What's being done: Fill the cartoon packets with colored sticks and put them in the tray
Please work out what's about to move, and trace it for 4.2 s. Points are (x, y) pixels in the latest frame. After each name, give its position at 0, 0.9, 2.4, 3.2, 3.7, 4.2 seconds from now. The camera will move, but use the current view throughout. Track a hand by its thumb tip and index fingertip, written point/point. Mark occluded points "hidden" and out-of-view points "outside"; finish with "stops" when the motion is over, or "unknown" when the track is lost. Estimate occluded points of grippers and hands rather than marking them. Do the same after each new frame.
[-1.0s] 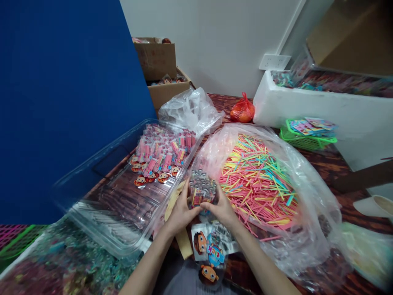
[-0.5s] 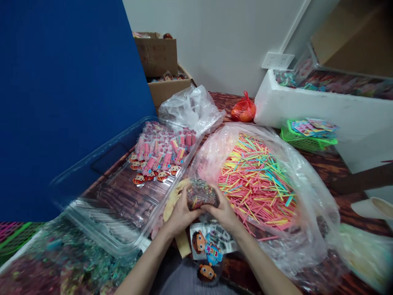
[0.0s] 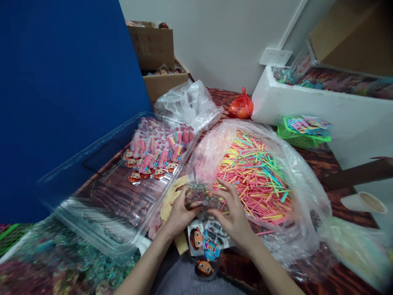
stack of filled cartoon packets: (200, 196) (199, 198) (202, 193) (165, 131) (167, 154) (169, 150)
left hand: (204, 206)/(197, 188) (203, 207)/(200, 192) (204, 206)/(202, 188) (143, 140)/(140, 138) (156, 158)/(148, 153) unknown
right hand: (212, 207)/(212, 192) (203, 197)/(197, 191) (201, 208)/(202, 180) (164, 126)/(172, 111) (166, 151)/(167, 138) (172, 148)/(175, 137)

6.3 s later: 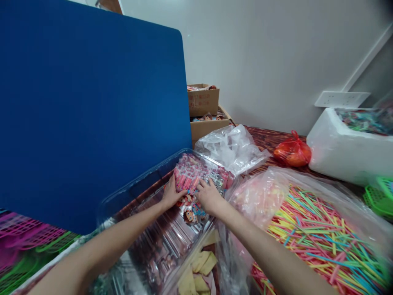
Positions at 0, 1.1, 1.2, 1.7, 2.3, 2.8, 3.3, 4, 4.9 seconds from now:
left hand: (187, 191)/(176, 173) (191, 186)/(178, 172) (191, 186)/(179, 171) (190, 186)/(177, 174) (188, 189)/(179, 173) (187, 203)/(185, 201) (205, 294)/(211, 269) outside/(210, 281) outside
right hand: (199, 204)/(194, 197) (213, 187)/(208, 185) (198, 210)/(192, 209) (197, 222)/(193, 215) (199, 210)/(196, 206) (214, 211)/(204, 205) outside outside (273, 259)/(270, 256)

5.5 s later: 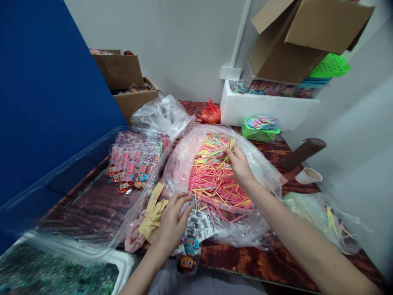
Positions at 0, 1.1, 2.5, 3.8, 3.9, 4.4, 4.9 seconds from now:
bunch of yellow and green sticks: (230, 147) (221, 209) (220, 195) (238, 221) (236, 225) (239, 222) (241, 224)
left hand: (189, 206)/(194, 200) (208, 213)/(208, 221) (205, 201)/(202, 187) (226, 254)/(225, 250) (225, 260)/(226, 249) (220, 260)/(226, 252) (189, 209)/(193, 196)
right hand: (225, 150)/(224, 155) (216, 216)/(215, 218) (214, 195)/(214, 200) (231, 221)/(228, 216) (230, 223)/(226, 219) (233, 220)/(229, 219) (234, 222)/(230, 219)

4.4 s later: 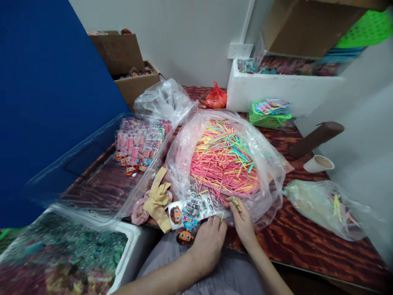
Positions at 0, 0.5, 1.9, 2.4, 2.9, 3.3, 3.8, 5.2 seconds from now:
bunch of yellow and green sticks: (236, 205) (238, 207) (233, 205) (233, 205) (230, 205) (230, 206) (231, 207) (226, 172)
cartoon packet: (188, 212) (188, 212) (188, 212) (193, 204) (182, 192) (182, 195) (178, 192) (204, 200)
left hand: (216, 236)/(223, 230) (187, 190)/(192, 179) (192, 203)/(187, 201) (190, 195)/(196, 193) (184, 185)/(183, 194) (184, 188)/(180, 194) (177, 186)/(175, 188) (211, 190)/(209, 199)
right hand: (230, 202)/(227, 202) (231, 204)/(228, 202) (228, 203)/(224, 201) (227, 203)/(222, 202) (225, 202)/(220, 202) (225, 203)/(220, 202) (225, 202)/(220, 202) (227, 165)/(223, 168)

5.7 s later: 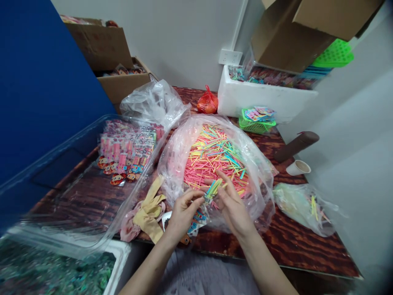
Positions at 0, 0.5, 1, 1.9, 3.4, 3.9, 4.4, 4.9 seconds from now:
bunch of yellow and green sticks: (214, 188) (208, 194) (198, 192) (199, 196) (166, 178) stops
cartoon packet: (199, 213) (203, 202) (196, 194) (197, 199) (165, 181) stops
left hand: (204, 198)/(208, 197) (208, 189)/(209, 181) (201, 197)/(203, 191) (201, 203)/(204, 200) (170, 181)/(169, 177) (169, 179)/(167, 174) (168, 179)/(167, 175) (168, 180)/(164, 169)
right hand: (218, 187)/(212, 178) (215, 184)/(213, 188) (216, 200)/(211, 199) (222, 186)/(224, 179) (245, 192)/(241, 193) (203, 186)/(205, 183) (198, 184)/(198, 179) (204, 174)/(207, 177)

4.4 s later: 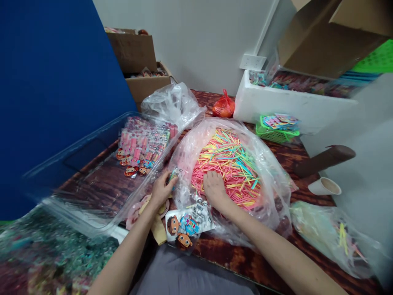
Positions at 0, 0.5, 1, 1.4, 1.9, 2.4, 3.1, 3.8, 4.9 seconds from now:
bunch of pink sticks: (212, 173) (217, 177) (226, 197) (227, 208) (225, 193) (221, 207) (222, 210) stops
cartoon packet: (186, 224) (186, 224) (186, 224) (186, 224) (186, 224) (191, 214) (187, 205) (190, 209) (185, 206)
left hand: (176, 178)/(176, 174) (176, 178)/(174, 167) (225, 210)/(227, 186) (211, 208)/(214, 194) (194, 216)/(193, 199) (186, 206)/(190, 205) (180, 197)/(177, 197) (188, 197)/(184, 206) (182, 198)/(183, 196)
right hand: (205, 187)/(206, 182) (212, 177)/(216, 181) (219, 204)/(216, 202) (225, 209)/(220, 208) (223, 193)/(218, 194) (218, 207)/(213, 208) (219, 209)/(214, 209) stops

